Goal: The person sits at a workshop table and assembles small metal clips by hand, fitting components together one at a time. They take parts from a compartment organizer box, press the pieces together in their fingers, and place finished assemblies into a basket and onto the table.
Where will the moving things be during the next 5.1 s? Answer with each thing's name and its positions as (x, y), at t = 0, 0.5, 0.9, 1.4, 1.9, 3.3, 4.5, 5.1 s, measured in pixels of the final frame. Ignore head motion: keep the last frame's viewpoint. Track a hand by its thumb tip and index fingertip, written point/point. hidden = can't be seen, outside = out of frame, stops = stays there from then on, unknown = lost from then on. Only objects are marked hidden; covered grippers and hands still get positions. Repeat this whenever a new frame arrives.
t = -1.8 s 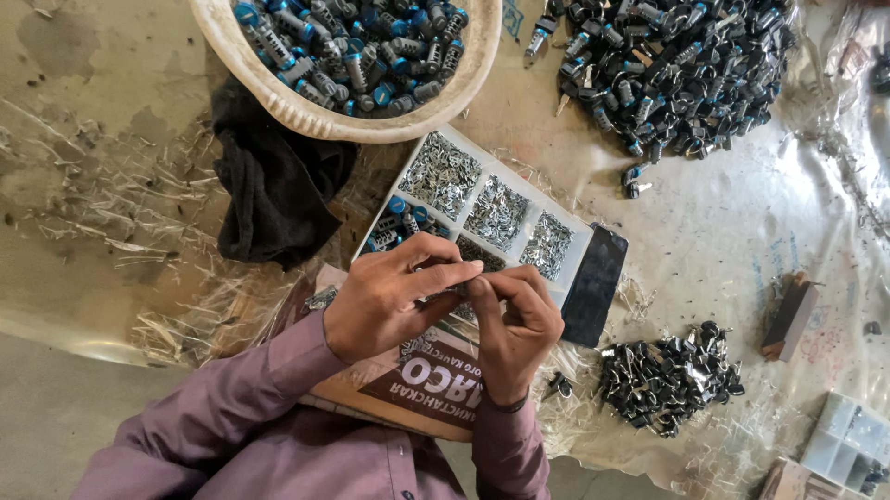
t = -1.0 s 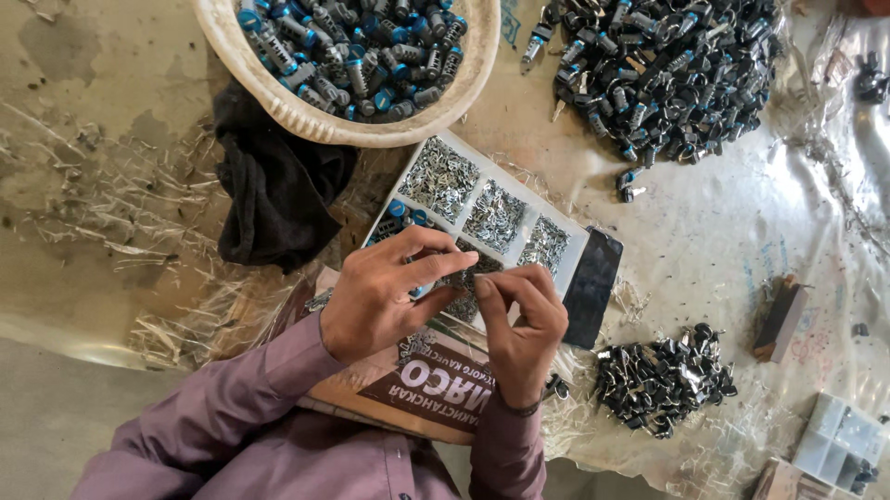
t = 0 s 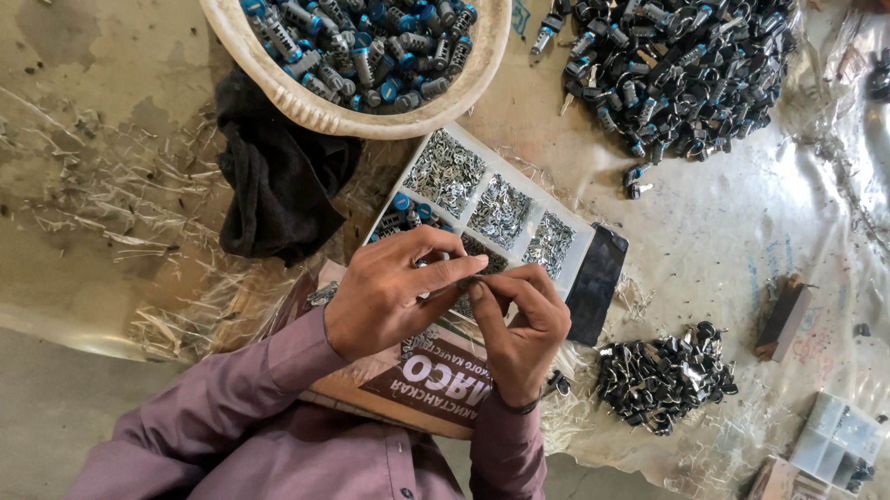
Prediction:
grey lock cylinder with blue cap: (467, 281) (469, 281) (465, 276) (463, 279) (467, 282) (470, 290) (438, 297) (365, 308)
left hand: (461, 291)/(480, 261) (461, 292)/(479, 264) (458, 288)/(473, 252) (456, 287)/(472, 259) (457, 287)/(476, 265) (458, 298)/(481, 275) (438, 310)/(448, 282) (379, 329)/(354, 280)
right hand: (475, 286)/(481, 282) (488, 292)/(488, 290) (482, 286)/(484, 277) (471, 288)/(475, 279) (471, 292)/(479, 281) (474, 293)/(482, 285) (437, 318)/(450, 288) (384, 418)/(395, 404)

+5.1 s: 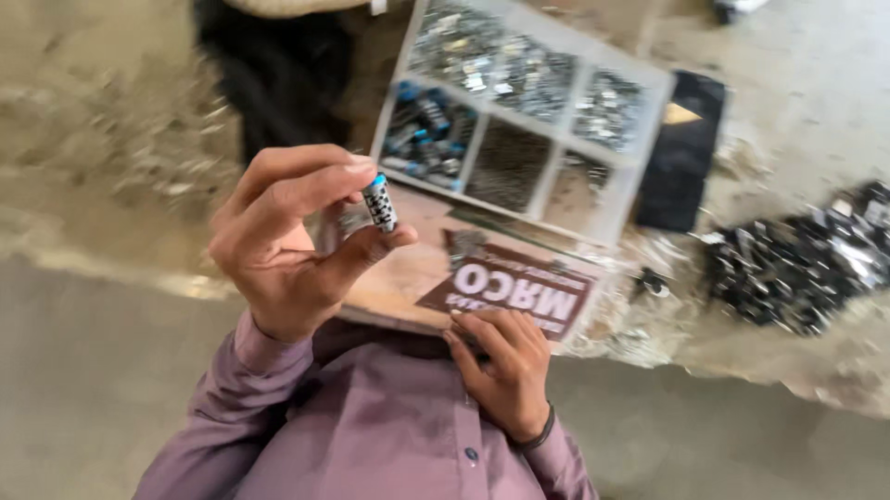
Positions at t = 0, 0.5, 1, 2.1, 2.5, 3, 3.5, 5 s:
grey lock cylinder with blue cap: (380, 203) (289, 257) (368, 279) (472, 351) (470, 353) (475, 342) (488, 364) (489, 358)
left hand: (405, 227)/(356, 168) (315, 271)/(271, 239) (377, 294)/(359, 257) (465, 370)/(485, 331) (452, 366)/(483, 335) (467, 354)/(487, 321) (475, 377)/(498, 341) (477, 373)/(504, 342)
right hand: (454, 335)/(461, 320) (371, 313)/(393, 238) (428, 326)/(419, 316) (485, 349)/(493, 341) (475, 360)/(489, 343) (476, 352)/(506, 330) (482, 397)/(490, 387) (500, 361)/(511, 350)

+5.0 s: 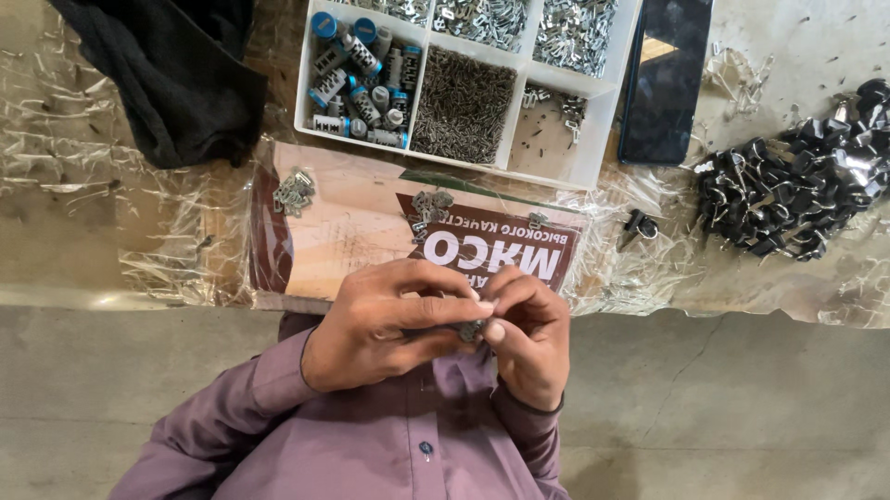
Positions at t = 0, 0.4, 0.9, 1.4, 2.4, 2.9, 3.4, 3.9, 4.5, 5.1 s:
grey lock cylinder with blue cap: (471, 329) (454, 303) (455, 300) (476, 315) (439, 301) (388, 267) (404, 292) (441, 317) (441, 311) (386, 272)
left hand: (460, 347)/(484, 309) (445, 318)/(461, 280) (442, 315)/(460, 276) (463, 333)/(482, 294) (430, 319)/(441, 275) (392, 288)/(384, 239) (401, 303)/(403, 265) (428, 338)/(439, 288) (437, 330)/(440, 286) (388, 286)/(377, 246)
right hand: (486, 330)/(496, 316) (483, 278)/(531, 246) (463, 319)/(517, 269) (504, 319)/(516, 311) (463, 292)/(475, 271) (424, 298)/(466, 244) (423, 321)/(443, 272) (449, 349)/(460, 337) (455, 317)/(465, 308) (418, 283)/(454, 232)

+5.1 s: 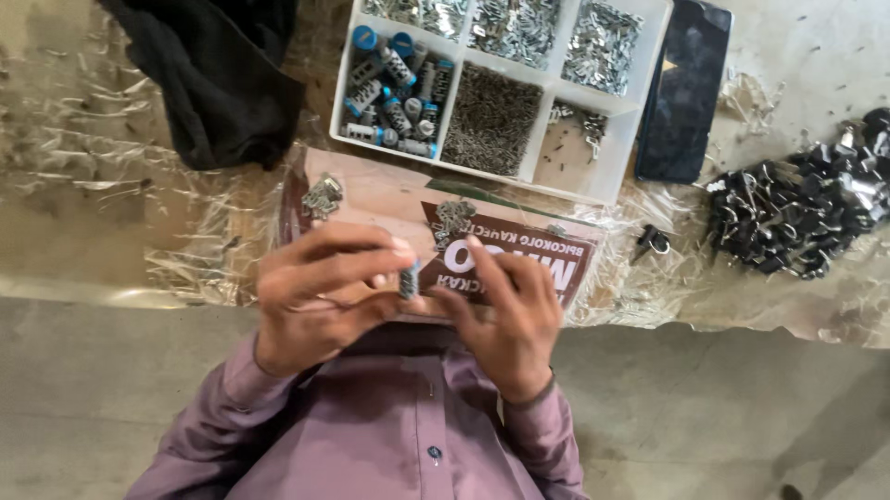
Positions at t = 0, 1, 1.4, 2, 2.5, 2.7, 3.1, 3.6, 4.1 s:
grey lock cylinder with blue cap: (409, 279) (463, 317) (465, 307) (433, 282) (422, 280) (424, 291) (460, 318) (463, 316) (425, 305)
left hand: (409, 293)/(402, 254) (455, 335)/(465, 292) (459, 329)/(470, 285) (438, 309)/(437, 259) (426, 297)/(418, 254) (427, 307)/(419, 262) (457, 340)/(464, 298) (454, 338)/(470, 293) (422, 330)/(426, 282)
right hand: (434, 290)/(472, 241) (476, 323)/(496, 327) (481, 318)/(483, 312) (476, 263)/(482, 248) (470, 316)/(512, 277) (463, 328)/(498, 287) (491, 338)/(499, 335) (477, 315)/(484, 319) (441, 313)/(449, 288)

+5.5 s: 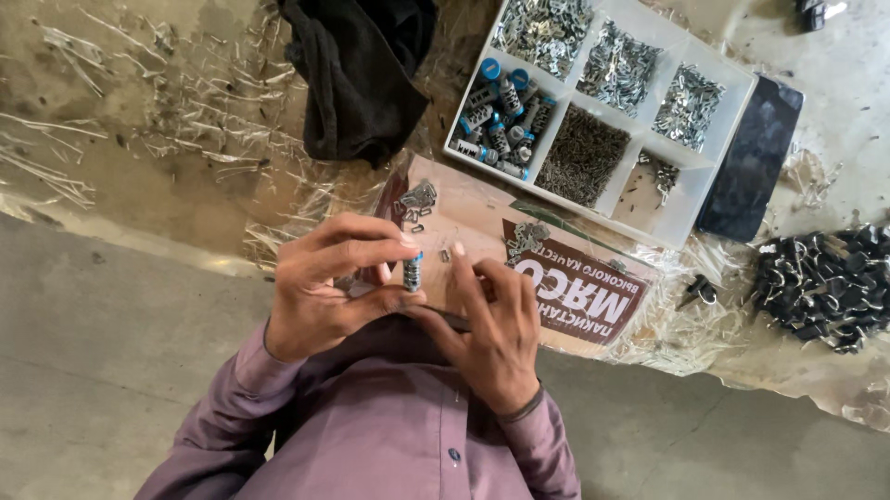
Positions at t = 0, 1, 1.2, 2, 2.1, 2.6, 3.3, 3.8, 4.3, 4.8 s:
grey lock cylinder with blue cap: (412, 271) (491, 324) (497, 326) (525, 327) (527, 326) (526, 316) (565, 173) (566, 171) (565, 175) (570, 179)
left hand: (415, 293)/(408, 249) (478, 344)/(497, 301) (485, 349)/(508, 303) (516, 347)/(542, 311) (518, 345)/(541, 311) (511, 332)/(536, 300) (557, 197)/(572, 144) (563, 194)/(576, 139) (557, 196)/(576, 144) (560, 196)/(577, 151)
right hand: (414, 308)/(453, 247) (505, 331)/(538, 326) (511, 330)/(552, 329) (556, 329)/(548, 312) (553, 327)/(547, 311) (557, 322)/(554, 306) (585, 129)/(597, 128) (587, 172)/(588, 171) stops

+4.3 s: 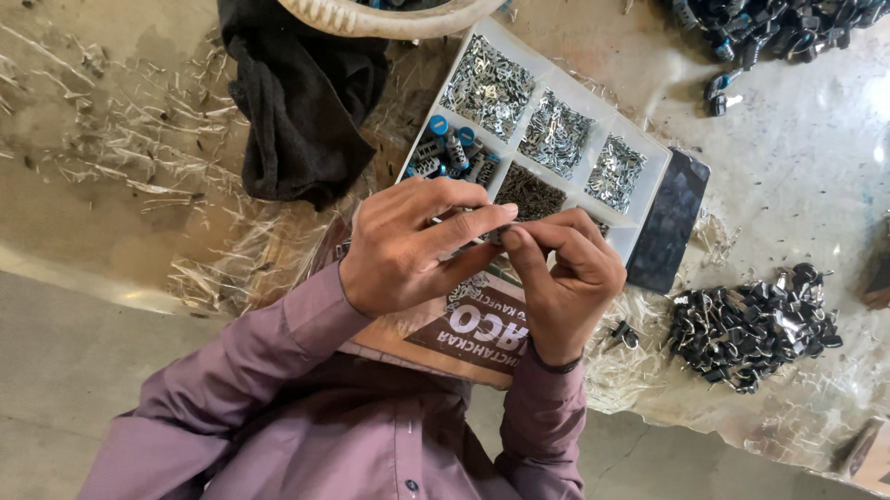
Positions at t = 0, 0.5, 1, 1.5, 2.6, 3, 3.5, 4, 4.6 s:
grey lock cylinder with blue cap: (499, 233) (502, 238) (502, 239) (501, 239) (500, 246) (500, 249) (502, 248) (496, 246) (491, 351)
left hand: (493, 250)/(508, 209) (494, 252)/(508, 215) (499, 256)/(507, 215) (500, 253)/(506, 215) (496, 267)/(506, 228) (498, 268)/(504, 227) (496, 265)/(504, 226) (490, 266)/(492, 221) (489, 366)/(500, 327)
right hand: (513, 228)/(518, 227) (518, 230)/(518, 230) (521, 229)/(519, 231) (515, 231)/(515, 234) (503, 252)/(520, 235) (550, 243)/(542, 232) (550, 236)/(545, 226) (585, 301)/(584, 274) (522, 411)/(509, 387)

